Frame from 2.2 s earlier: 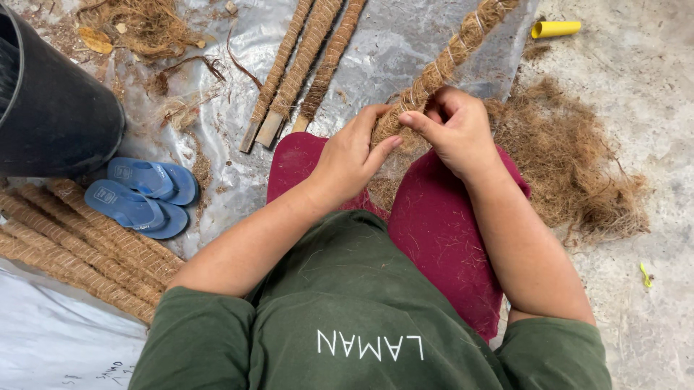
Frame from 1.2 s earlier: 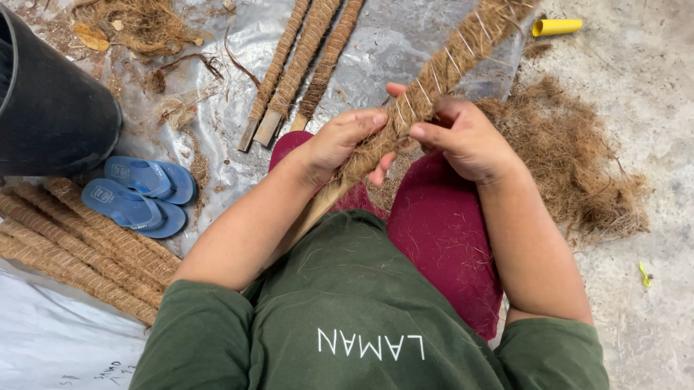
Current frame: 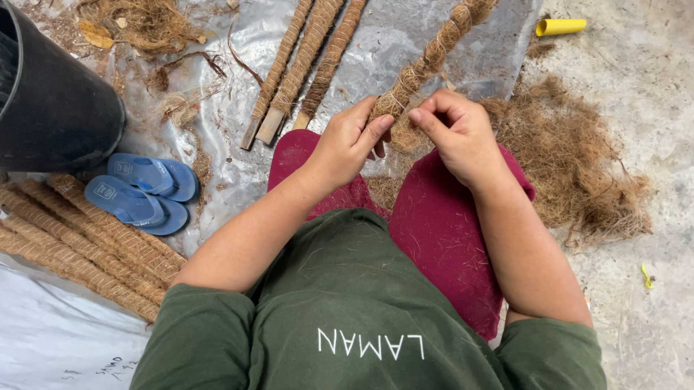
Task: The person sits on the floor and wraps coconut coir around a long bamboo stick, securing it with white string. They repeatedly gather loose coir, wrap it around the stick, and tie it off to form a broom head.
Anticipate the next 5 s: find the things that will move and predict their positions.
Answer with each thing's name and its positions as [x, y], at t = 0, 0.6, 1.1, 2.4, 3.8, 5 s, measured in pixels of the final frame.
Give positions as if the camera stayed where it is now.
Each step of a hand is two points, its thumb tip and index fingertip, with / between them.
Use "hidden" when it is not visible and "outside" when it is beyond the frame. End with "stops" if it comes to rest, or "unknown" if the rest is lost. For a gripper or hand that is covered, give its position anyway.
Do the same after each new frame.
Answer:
coir-wrapped bamboo stick: [403, 88] [406, 109] [420, 98] [390, 79] [394, 71] [390, 87]
white string: [404, 105] [399, 123] [412, 107] [407, 98] [418, 87] [399, 109]
left hand: [390, 117]/[384, 116] [379, 111]/[397, 145] [394, 135]/[400, 123] [380, 99]/[381, 92] [380, 101]/[381, 95] [372, 88]/[388, 109]
right hand: [414, 116]/[419, 124] [411, 135]/[403, 98] [409, 116]/[421, 98] [459, 130]/[442, 148] [471, 81]/[459, 86] [416, 125]/[410, 133]

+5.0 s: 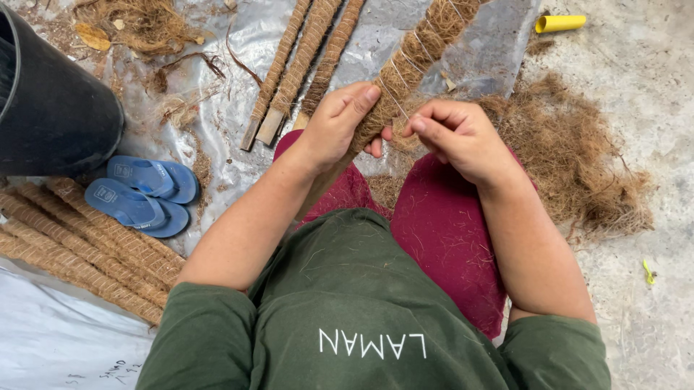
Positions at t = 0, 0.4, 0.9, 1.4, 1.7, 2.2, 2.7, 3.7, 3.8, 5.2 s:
coir-wrapped bamboo stick: [391, 87] [411, 110] [423, 106] [394, 79] [381, 74] [422, 112] [404, 81] [419, 93] [405, 84] [422, 90]
white string: [400, 108] [398, 128] [411, 117] [414, 102] [389, 98] [411, 130] [403, 100] [416, 105] stops
left hand: [373, 88]/[389, 108] [382, 110]/[394, 149] [394, 144]/[397, 123] [373, 107]/[378, 113] [365, 92]/[374, 103] [393, 122]/[401, 155] [388, 103]/[381, 119] [400, 123]/[401, 110] [390, 109]/[391, 105] [396, 118]/[402, 117]
right hand: [418, 124]/[411, 132] [414, 136]/[402, 113] [408, 133]/[415, 113] [456, 111]/[444, 124] [436, 106]/[415, 108] [421, 139]/[412, 108] [416, 113]/[421, 120] [430, 103]/[433, 85] [442, 94]/[443, 93] [422, 113]/[432, 116]

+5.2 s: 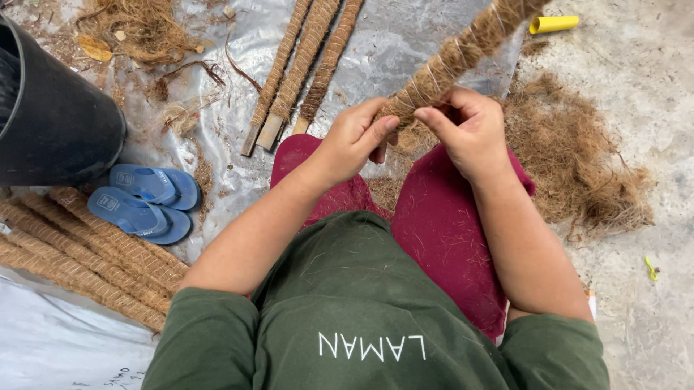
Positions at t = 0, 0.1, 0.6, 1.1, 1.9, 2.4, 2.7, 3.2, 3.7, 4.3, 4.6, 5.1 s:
coir-wrapped bamboo stick: [419, 92] [408, 85] [422, 91] [415, 78] [411, 85] [436, 106] [444, 94] [419, 89] [438, 110] [469, 139] [464, 144] [435, 115]
white string: [409, 105] [417, 98] [435, 98] [433, 90] [423, 96] [425, 121] [426, 108] [417, 113] [437, 117] [478, 141] [455, 159] [454, 143]
left hand: [394, 119]/[400, 118] [391, 110]/[393, 115] [399, 124]/[400, 88] [395, 115]/[399, 84] [392, 104]/[391, 101] [408, 115]/[418, 138] [411, 108]/[420, 130] [407, 108]/[411, 104] [417, 114]/[427, 137] [443, 140]/[422, 186] [405, 165]/[417, 189] [426, 147]/[443, 117]
right hand: [419, 114]/[429, 117] [435, 105]/[430, 104] [449, 101]/[445, 105] [456, 97]/[446, 97] [434, 97]/[439, 101] [431, 134]/[425, 104] [439, 113]/[439, 107] [436, 127]/[438, 119] [448, 133]/[452, 128] [485, 152]/[484, 148] [480, 163]/[477, 161] [478, 160]/[479, 164]

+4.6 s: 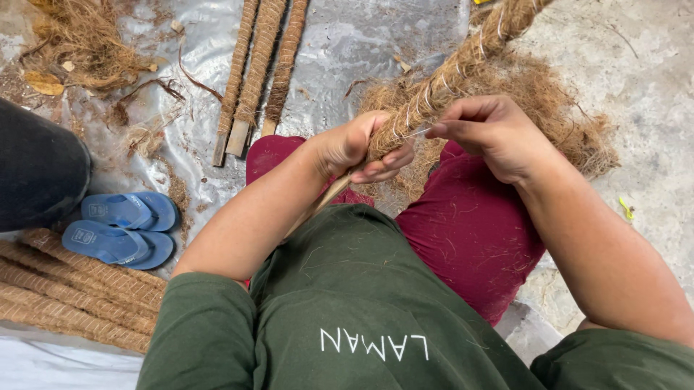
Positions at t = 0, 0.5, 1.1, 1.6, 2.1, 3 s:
coir-wrapped bamboo stick: [419, 109] [393, 92] [377, 80] [401, 91] [403, 96] [401, 88]
white string: [420, 131] [415, 115] [410, 96] [420, 103] [410, 110] [413, 114]
left hand: [364, 139]/[384, 163] [389, 124]/[402, 94] [388, 95]/[371, 63] [405, 107]/[409, 82] [388, 93]/[399, 99] [397, 98]/[397, 100]
right hand: [443, 131]/[440, 129] [440, 128]/[442, 132] [446, 115]/[434, 118] [450, 117]/[439, 123] [427, 127]/[416, 132] [433, 119]/[436, 108]

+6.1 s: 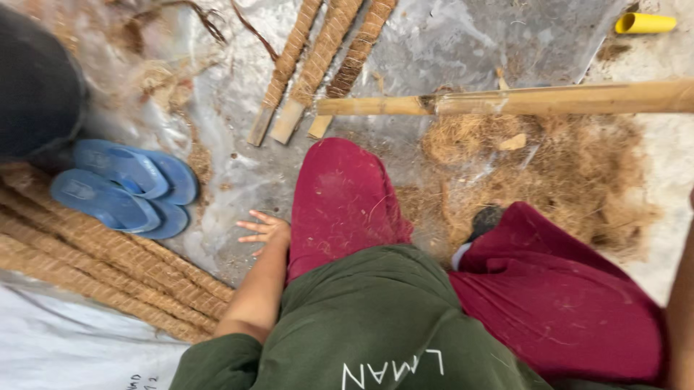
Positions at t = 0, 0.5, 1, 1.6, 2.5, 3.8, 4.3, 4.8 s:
coir-wrapped bamboo stick: hidden [669, 171] [692, 197] outside outside [616, 238] outside [670, 268]
white string: hidden [486, 171] [533, 155] [550, 179] [545, 163] hidden hidden hidden
clump of loose coir: hidden hidden hidden [438, 196] [386, 149] [528, 230] [637, 291] [587, 273]
left hand: [259, 251]/[250, 220] [236, 263]/[232, 249] [269, 200]/[248, 206] [446, 190]/[447, 174] [385, 135]/[388, 130] [493, 240]/[487, 233] [601, 315]/[577, 288] [576, 289]/[573, 262]

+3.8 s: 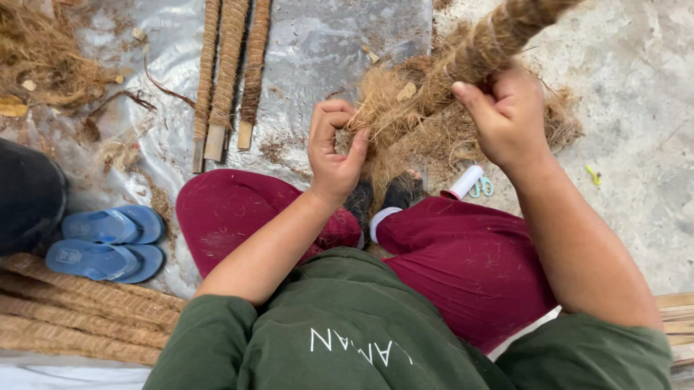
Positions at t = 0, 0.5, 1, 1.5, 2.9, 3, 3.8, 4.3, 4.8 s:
coir-wrapped bamboo stick: [447, 81] [518, 63] [475, 70] [466, 75] [458, 87] [459, 87] [459, 83] stops
clump of loose coir: [382, 108] [466, 100] [434, 112] [420, 128] [434, 126] [434, 124] [436, 125] [440, 120] [425, 117]
left hand: [364, 131]/[355, 127] [457, 134]/[433, 127] [438, 131]/[417, 109] [424, 147]/[421, 96] [436, 138]/[423, 119] [438, 136]/[424, 121] [430, 131]/[428, 112] [437, 128]/[426, 117] [409, 116]/[401, 110]
right hand: [459, 84]/[468, 69] [533, 63]/[541, 43] [470, 87]/[475, 76] [461, 102]/[463, 76] [457, 120]/[466, 91] [456, 126]/[467, 92] [453, 124]/[464, 97] [450, 137]/[461, 82] [451, 123]/[458, 77]

